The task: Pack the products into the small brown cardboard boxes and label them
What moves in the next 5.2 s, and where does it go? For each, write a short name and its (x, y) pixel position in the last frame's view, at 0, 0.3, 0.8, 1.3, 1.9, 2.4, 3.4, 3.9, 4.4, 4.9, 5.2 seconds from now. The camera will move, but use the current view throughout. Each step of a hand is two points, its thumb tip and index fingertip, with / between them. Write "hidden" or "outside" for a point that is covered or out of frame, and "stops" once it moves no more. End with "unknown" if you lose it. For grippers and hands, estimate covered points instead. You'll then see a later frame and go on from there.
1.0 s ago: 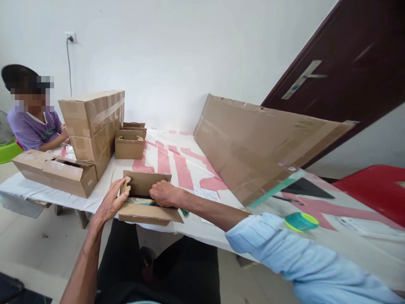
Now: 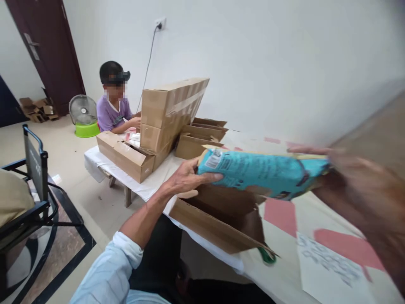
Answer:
small brown cardboard box: (221, 215) (221, 215) (221, 215) (221, 215) (218, 194) (200, 162) (203, 142) stops
blue snack packet: (263, 173) (249, 147) (222, 157) (220, 132) (203, 151) hidden hidden hidden hidden hidden hidden
green utility knife: (267, 255) (267, 255) (267, 255) (267, 255) (267, 255) (267, 255) (249, 222) (249, 223) (249, 219) stops
small brown cardboard box: (135, 161) (135, 161) (135, 161) (135, 161) (135, 161) (135, 161) (135, 161) (134, 151) (138, 153) (138, 151) (137, 150)
left hand: (228, 178)/(221, 168) (222, 153)/(210, 152) (209, 160)/(200, 160) (202, 142)/(193, 136) (195, 154)/(188, 149) (175, 157)/(173, 157) (216, 172)/(216, 162) (158, 161)/(158, 151) (146, 153)/(145, 150) (147, 150)/(147, 152) (148, 150)/(149, 153)

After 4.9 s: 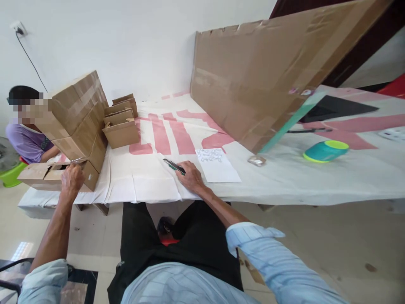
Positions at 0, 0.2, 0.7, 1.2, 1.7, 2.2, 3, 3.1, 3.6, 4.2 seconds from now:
green utility knife: (175, 167) (175, 168) (176, 169) (167, 168) hidden hidden hidden hidden hidden hidden
small brown cardboard box: (75, 176) (73, 176) (108, 178) (131, 181) (150, 181) (159, 179) (150, 177) (146, 178) (147, 185) (148, 185)
small white label sticker: hidden hidden hidden hidden hidden hidden (125, 185) (125, 185) (135, 181) hidden
left hand: (79, 171)/(82, 172) (79, 171)/(84, 172) (119, 172)/(121, 174) (112, 188)/(104, 177) (128, 197)/(119, 177) (138, 204)/(124, 175) (155, 202)/(133, 173) (159, 200)/(135, 171) (161, 199)/(135, 167) (163, 198)/(136, 165)
right hand: (177, 171)/(175, 167) (177, 171)/(174, 167) (178, 173)/(175, 169) (164, 172)/(162, 167) (169, 169)/(165, 168) (175, 173)/(175, 171) (146, 170)/(144, 171) (135, 178)/(135, 180) (139, 179)/(137, 179) (138, 177)/(138, 178)

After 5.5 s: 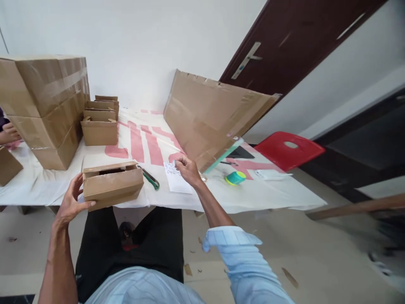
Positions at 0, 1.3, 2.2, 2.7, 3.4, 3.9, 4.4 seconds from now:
small brown cardboard box: (113, 185) hidden (117, 188) (124, 189) (125, 193) (124, 187) (124, 186)
small white label sticker: (175, 163) (186, 171) (183, 178) (184, 181) hidden hidden hidden
right hand: (175, 162)/(176, 164) (187, 172)/(184, 173) (185, 179)/(182, 180) (187, 182)/(184, 179) (179, 176)/(177, 175) (151, 176)/(149, 174) (151, 177)/(149, 175)

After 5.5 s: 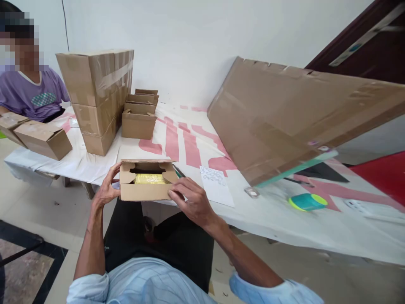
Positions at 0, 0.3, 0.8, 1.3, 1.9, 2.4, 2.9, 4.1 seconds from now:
small brown cardboard box: (147, 182) (146, 180) (150, 181) (153, 182) (152, 180) (153, 180) (150, 167) (150, 166)
yellow snack box: (149, 178) (149, 178) (149, 178) (149, 178) (159, 180) (158, 176) (196, 130) (152, 137)
left hand: (128, 190)/(122, 162) (128, 191)/(122, 162) (132, 196)/(125, 164) (133, 195)/(125, 164) (133, 193)/(125, 163) (133, 193)/(126, 162) (135, 175)/(126, 148) (144, 139)/(136, 135)
right hand: (171, 189)/(166, 194) (156, 179)/(151, 182) (160, 181)/(160, 179) (172, 180)/(177, 178) (173, 179)/(168, 177) (166, 179)/(162, 176) (201, 137)/(195, 121) (159, 137)/(157, 135)

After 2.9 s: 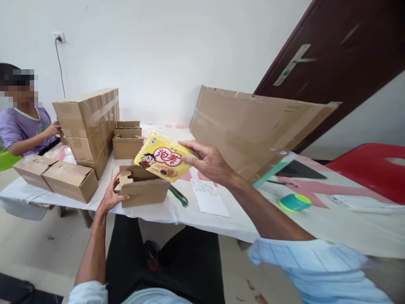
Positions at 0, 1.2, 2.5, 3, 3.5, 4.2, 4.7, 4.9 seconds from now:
small brown cardboard box: (143, 187) (143, 187) (146, 178) (138, 165) (129, 159) (130, 153) stops
yellow snack box: (165, 157) (141, 160) (127, 155) (129, 149) hidden hidden hidden hidden
left hand: (130, 196)/(121, 172) (135, 163)/(128, 159) (125, 160)/(116, 154) (118, 154)/(114, 154) (133, 170)/(131, 167) (139, 176)/(137, 162) (83, 199)/(99, 178) (80, 200)/(100, 180)
right hand: (178, 158)/(173, 145) (148, 160)/(146, 157) (162, 175)/(165, 176) (155, 163)/(157, 166) (149, 154)/(148, 160) (175, 199)/(176, 196) stops

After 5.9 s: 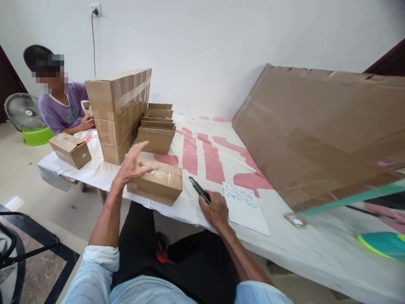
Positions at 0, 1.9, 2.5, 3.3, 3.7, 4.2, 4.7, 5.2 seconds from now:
green utility knife: (200, 190) hidden hidden hidden hidden (213, 196) stops
small brown cardboard box: (156, 182) (178, 193) (173, 194) (173, 195) (172, 195) (175, 183) (175, 183) (170, 182)
small white label sticker: hidden (144, 195) (143, 191) (137, 192) (137, 190) (153, 195) (162, 195) (261, 206)
left hand: (157, 170)/(152, 145) (148, 201)/(146, 194) (145, 194)/(145, 194) (138, 187)/(139, 192) (137, 186)/(138, 188) (151, 194)/(150, 203) (161, 194)/(159, 202) (154, 191)/(145, 164)
right hand: (201, 197)/(202, 192) (205, 202)/(208, 200) (200, 186)/(198, 181) (199, 188)/(198, 183) (200, 186)/(198, 181) (154, 198)/(152, 192) (166, 197)/(163, 199) (262, 206)/(253, 208)

